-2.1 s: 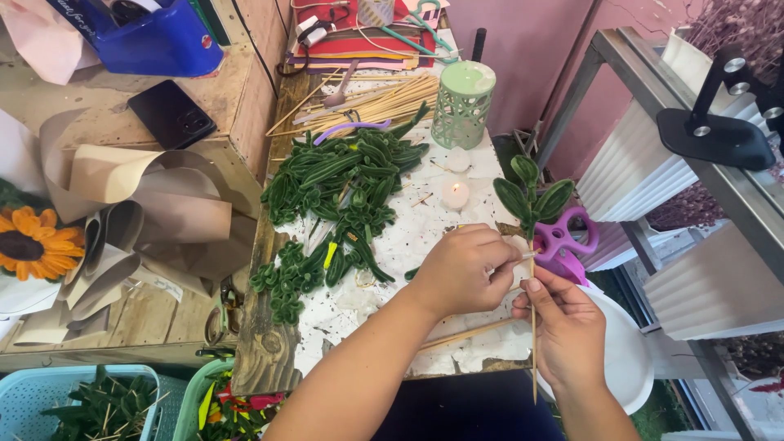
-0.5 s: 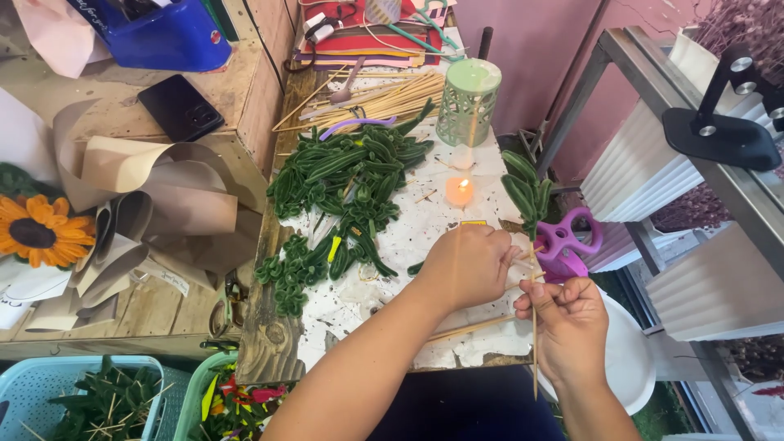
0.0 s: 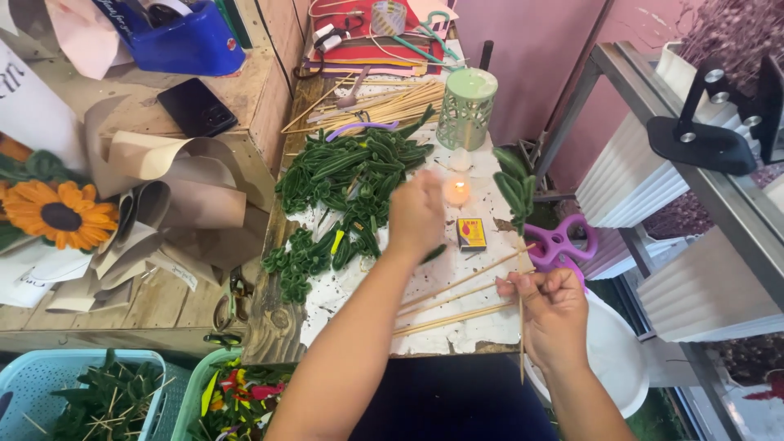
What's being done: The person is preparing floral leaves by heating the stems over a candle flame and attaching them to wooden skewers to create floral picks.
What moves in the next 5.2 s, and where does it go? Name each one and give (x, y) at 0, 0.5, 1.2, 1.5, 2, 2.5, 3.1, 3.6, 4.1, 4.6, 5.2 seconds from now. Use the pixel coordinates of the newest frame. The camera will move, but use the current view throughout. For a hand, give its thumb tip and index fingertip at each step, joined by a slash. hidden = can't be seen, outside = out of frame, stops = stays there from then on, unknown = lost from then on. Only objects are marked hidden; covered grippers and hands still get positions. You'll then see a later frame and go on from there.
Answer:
green leaf sprig on a wooden skewer: (521, 236) (522, 239) (488, 244) (437, 256) (438, 282) (443, 304) (479, 267) (521, 241) stops
short translucent glue stick: (438, 228) (350, 185) (295, 187) (460, 280) (469, 259) (462, 236) (452, 198) (446, 175) (443, 189) stops
small green chenille leaf: hidden hidden (338, 236) (373, 251) (443, 283) (436, 287) (485, 247) (534, 220) (530, 231) (533, 229) (537, 227)
left hand: (432, 179)/(446, 194) (340, 228)/(339, 222) (316, 229)/(303, 215) (416, 274)/(424, 280) (438, 259)/(434, 269) (436, 268)/(433, 258) (401, 169)/(405, 164) (439, 178)/(442, 168) (450, 191)/(451, 182) stops
right hand: (523, 281)/(550, 289) (524, 284)/(552, 293) (498, 272)/(512, 263) (459, 286)/(459, 277) (457, 296)/(472, 289) (474, 305)/(486, 325) (500, 294)/(504, 285) (523, 267)/(527, 256) (520, 277)/(524, 262) stops

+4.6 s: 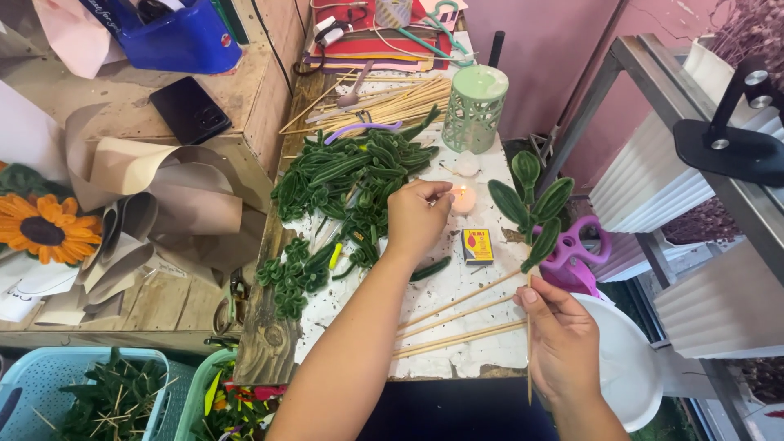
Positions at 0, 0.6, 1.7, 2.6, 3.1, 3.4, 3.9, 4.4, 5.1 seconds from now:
short translucent glue stick: (442, 195) (439, 196) (441, 197) (458, 242) (513, 260) (511, 264) (517, 268) (514, 274) (261, 197)
left hand: (450, 196)/(452, 187) (447, 195)/(450, 186) (446, 196)/(451, 187) (490, 251)/(487, 247) (518, 264)/(519, 263) (509, 272)/(517, 269) (511, 270)/(515, 272) (489, 274)/(501, 275) (271, 217)/(250, 221)

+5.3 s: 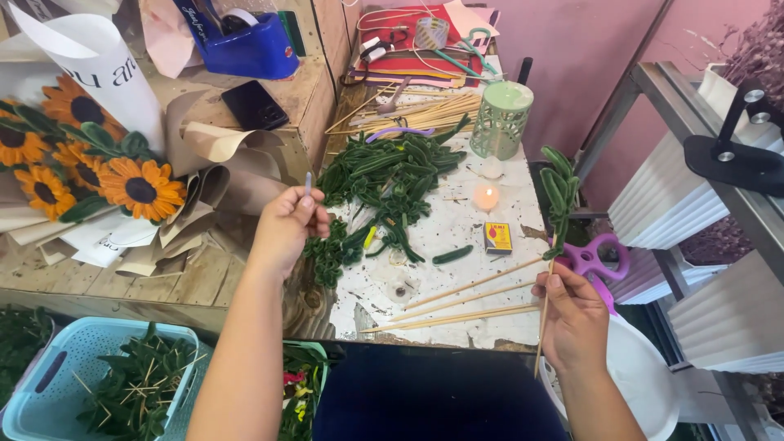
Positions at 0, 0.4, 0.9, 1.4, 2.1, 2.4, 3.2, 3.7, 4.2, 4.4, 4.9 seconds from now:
green leaf sprig on a wooden skewer: (554, 249) (550, 249) (532, 244) (494, 244) (493, 251) (489, 254) (488, 268) (491, 263) (491, 270) (517, 269) (304, 240)
short translucent glue stick: (309, 185) (328, 165) (354, 140) (413, 209) (410, 235) (407, 240) (412, 284) (394, 278) (419, 308) (433, 358) (262, 400)
small green chenille leaf: (560, 234) (555, 234) (536, 231) (508, 221) (504, 229) (499, 233) (501, 251) (505, 247) (514, 258) (541, 259) hidden
small green chenille leaf: hidden hidden (385, 184) (470, 236) (476, 245) (473, 249) (476, 285) (466, 263) (466, 253) (499, 238) hidden
left hand: (310, 199)/(322, 200) (350, 212)/(369, 194) (391, 183)/(361, 160) (473, 239)/(428, 227) (476, 247)/(432, 249) (472, 255)/(428, 254) (458, 288)/(428, 289) (449, 283)/(409, 279) (476, 330)/(437, 328) (484, 379)/(442, 380) (316, 374)/(279, 400)
right hand: (553, 279)/(554, 265) (549, 279)/(551, 265) (533, 270)/(534, 258) (507, 273)/(509, 258) (498, 270)/(516, 271) (503, 268)/(516, 280) (504, 281)/(512, 301) (482, 296)/(510, 285) (494, 306)/(499, 302) (508, 302)/(513, 294) (497, 311)/(490, 326)

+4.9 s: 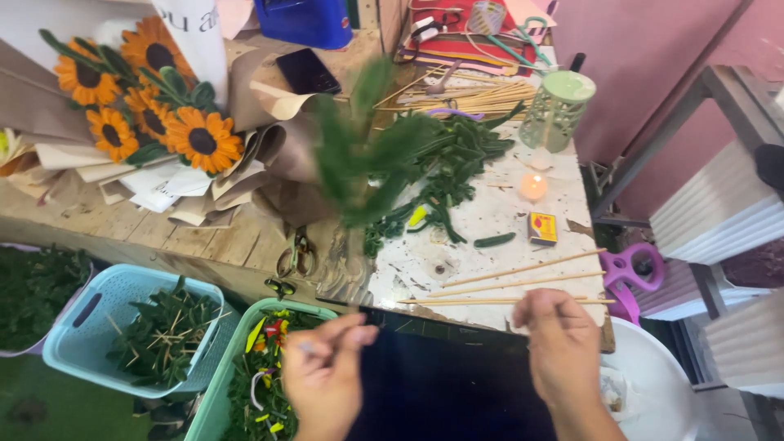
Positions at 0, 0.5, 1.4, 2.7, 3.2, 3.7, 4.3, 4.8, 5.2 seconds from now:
green leaf sprig on a wooden skewer: (358, 202) (130, 371) hidden hidden hidden hidden hidden hidden hidden
short translucent glue stick: (306, 348) (167, 435) (243, 357) hidden hidden (511, 170) (517, 175) stops
long green chenille leaf: hidden hidden hidden (491, 191) (636, 236) (634, 158) (620, 154) (618, 151) (599, 146)
left hand: (357, 332)/(323, 351) (206, 419)/(186, 433) (265, 360)/(253, 367) (483, 238)/(454, 221) (537, 164)/(532, 183) (512, 176)/(520, 163) (518, 177)/(526, 168) stops
right hand: (540, 293)/(530, 308) (593, 264)/(577, 276) (568, 264)/(550, 274) (532, 277)/(530, 266) (630, 252)/(628, 255) (597, 174)/(607, 165) (585, 184)/(589, 173) (578, 189)/(591, 167) (577, 188)/(594, 171)

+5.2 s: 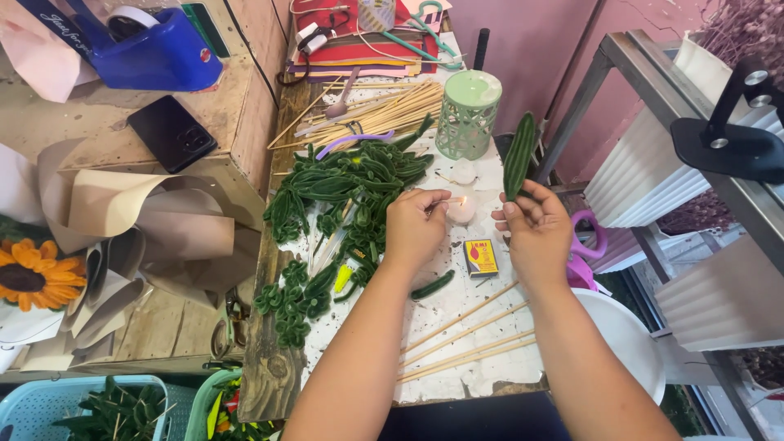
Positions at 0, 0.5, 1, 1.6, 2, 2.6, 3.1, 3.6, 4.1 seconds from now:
short translucent glue stick: (442, 202) (442, 201) (443, 202) (442, 202) (442, 202) (441, 202) (442, 202) (441, 197) (469, 205)
long green chenille leaf: (519, 156) (522, 154) (527, 157) (523, 154) (519, 154) (519, 153) (519, 152) (498, 153) (467, 164)
left hand: (442, 205)/(449, 194) (443, 206)/(449, 195) (443, 205)/(449, 195) (444, 205)/(449, 195) (444, 206)/(449, 195) (443, 205)/(449, 195) (443, 205)/(449, 194) (444, 204)/(447, 191) (469, 205)/(472, 199)
right hand: (508, 206)/(521, 183) (506, 206)/(514, 192) (501, 206)/(514, 199) (499, 205)/(509, 200) (500, 206)/(509, 201) (501, 207)/(510, 201) (501, 207)/(510, 202) (502, 205)/(506, 197) (485, 212)/(517, 210)

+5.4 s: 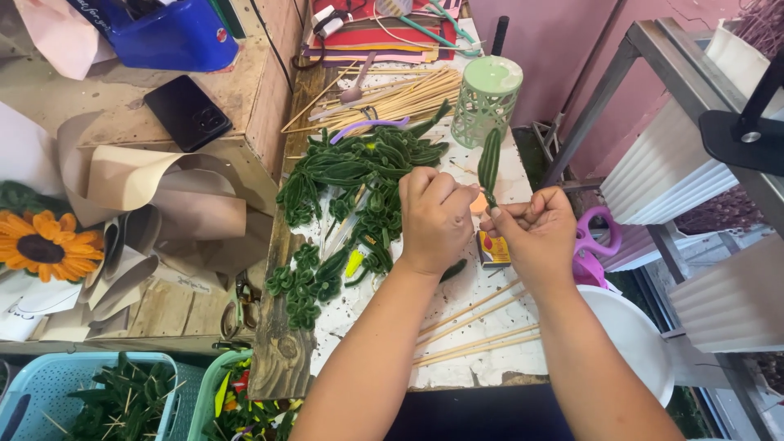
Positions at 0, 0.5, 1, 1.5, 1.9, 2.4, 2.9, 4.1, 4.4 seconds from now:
short translucent glue stick: (477, 192) (403, 157) (315, 115) (377, 217) (418, 286) (438, 398) (444, 392) (453, 273) (468, 180)
long green chenille leaf: (489, 163) (469, 170) (546, 212) (602, 241) (653, 260) (622, 251) (623, 256) (646, 243) (591, 239)
wooden skewer: (474, 317) (474, 317) (474, 317) (474, 317) (507, 315) (563, 312) (560, 315) (599, 322) (558, 316)
left hand: (468, 182)/(474, 194) (427, 172)/(441, 178) (308, 119)/(349, 126) (435, 336)/(437, 337) (434, 311)/(422, 312) (493, 399)/(457, 417) (500, 400)/(459, 415) (443, 289)/(461, 287) (465, 187)/(462, 154)
right hand: (495, 209)/(530, 209) (501, 219)/(539, 217) (549, 294)/(572, 287) (575, 303)/(601, 303) (606, 314)/(625, 299) (557, 319)/(573, 301) (552, 332)/(564, 313) (596, 315)/(603, 295) (559, 303)/(564, 283)

